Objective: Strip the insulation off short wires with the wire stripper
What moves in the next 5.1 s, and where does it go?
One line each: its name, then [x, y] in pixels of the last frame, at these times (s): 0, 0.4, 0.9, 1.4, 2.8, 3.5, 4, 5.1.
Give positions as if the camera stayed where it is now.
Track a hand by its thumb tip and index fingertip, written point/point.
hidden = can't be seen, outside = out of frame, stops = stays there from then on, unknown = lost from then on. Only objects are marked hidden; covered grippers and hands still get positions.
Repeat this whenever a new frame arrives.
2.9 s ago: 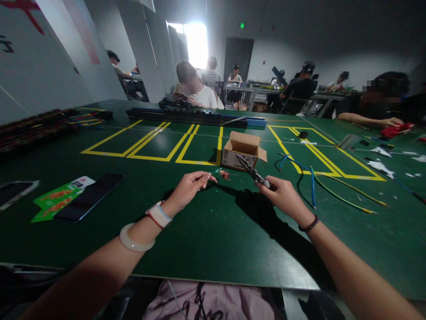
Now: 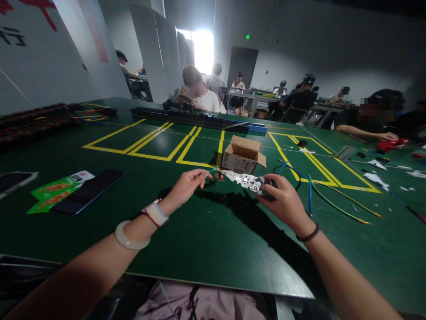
left hand: [209, 172]/[212, 179] [210, 177]/[210, 185] [210, 177]/[211, 186] [211, 179]/[209, 190] [210, 178]/[210, 188] [210, 177]/[210, 186] [209, 175]/[210, 185] [205, 171]/[208, 178]
right hand: [259, 194]/[258, 192] [262, 194]/[259, 189] [261, 194]/[258, 187] [258, 195]/[258, 187] [260, 195]/[259, 191] [262, 194]/[256, 192] [255, 192]/[257, 193] [252, 199]/[245, 202]

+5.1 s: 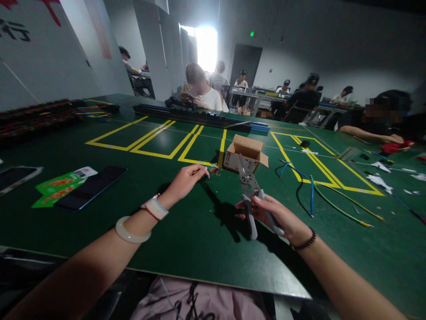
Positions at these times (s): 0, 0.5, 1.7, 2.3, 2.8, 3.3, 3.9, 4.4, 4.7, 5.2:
short green-yellow wire with frayed copper end: [208, 169] [209, 169] [211, 174] stops
left hand: [207, 169]/[210, 177] [207, 169]/[211, 177] [210, 175]/[211, 182] [211, 176]/[210, 185] stops
right hand: [254, 199]/[247, 201] [256, 196]/[252, 202] [259, 195]/[257, 188] [257, 196]/[254, 186] [255, 197]/[253, 188] [257, 195]/[255, 189] [259, 194]/[261, 189] [257, 195]/[260, 195] [257, 194]/[256, 187] [261, 192]/[258, 185]

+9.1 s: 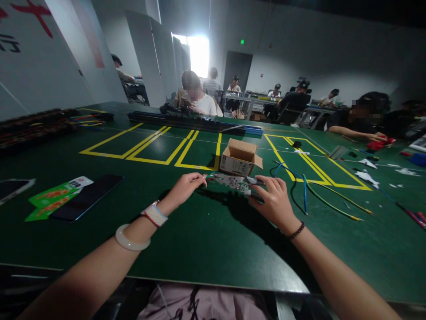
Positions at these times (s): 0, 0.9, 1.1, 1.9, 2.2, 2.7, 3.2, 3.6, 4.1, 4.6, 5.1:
wire stripper with grey handles: [244, 185] [246, 185] [242, 186] [253, 176] [257, 180] [255, 184] [253, 185] [250, 187] [252, 186] [251, 186] [249, 189]
short green-yellow wire with frayed copper end: [207, 178] [204, 171] [203, 172] [207, 174] [206, 174] [211, 178] [213, 179] [217, 184] [217, 185] [218, 186] [219, 188]
left hand: [206, 178]/[206, 186] [209, 179]/[205, 180] [209, 179]/[209, 182] [207, 177]/[208, 185] [207, 180]/[209, 185] [209, 182]/[213, 181] [209, 183]/[214, 182] [209, 188]/[217, 186] [211, 188]/[218, 184] [212, 189]/[218, 186] [214, 191]/[219, 190]
right hand: [252, 195]/[251, 189] [247, 197]/[245, 189] [244, 199]/[242, 190] [256, 191]/[256, 189] [251, 195]/[248, 189] [253, 190]/[250, 183] [260, 193]/[252, 177] [262, 193]/[254, 180] [263, 188]/[254, 177] [264, 188]/[253, 175] [260, 188]/[251, 179]

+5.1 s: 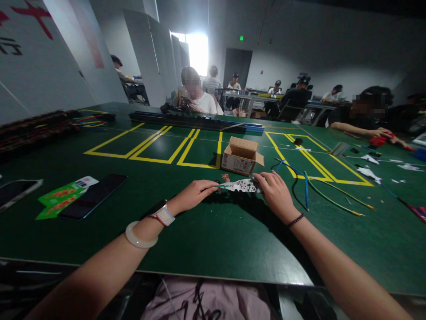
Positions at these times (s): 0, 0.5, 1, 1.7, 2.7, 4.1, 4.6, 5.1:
wire stripper with grey handles: [251, 186] [248, 189] [245, 182] [248, 187] [248, 190] [249, 185] [244, 181] [241, 181]
left hand: [216, 189]/[221, 187] [213, 187]/[218, 185] [212, 183]/[216, 181] [216, 192]/[214, 200] [214, 190]/[218, 189] [220, 195]/[220, 201] [224, 193]/[221, 195] [223, 192]/[219, 195]
right hand: [262, 185]/[253, 176] [256, 192]/[250, 189] [253, 186]/[248, 181] [258, 186]/[250, 179] [258, 189]/[253, 186] [262, 184]/[252, 173] [255, 185]/[250, 170] [254, 184]/[247, 173]

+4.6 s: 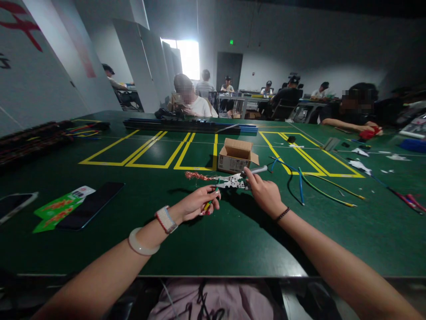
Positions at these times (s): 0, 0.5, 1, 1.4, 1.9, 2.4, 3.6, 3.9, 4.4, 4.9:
right hand: [251, 183]/[245, 169] [250, 183]/[243, 173] [249, 184]/[244, 178] [250, 189]/[244, 186] [247, 192]/[241, 185] [254, 183]/[245, 172] [250, 184]/[240, 174] [249, 184]/[240, 175] [248, 184]/[240, 174] [249, 186]/[241, 178]

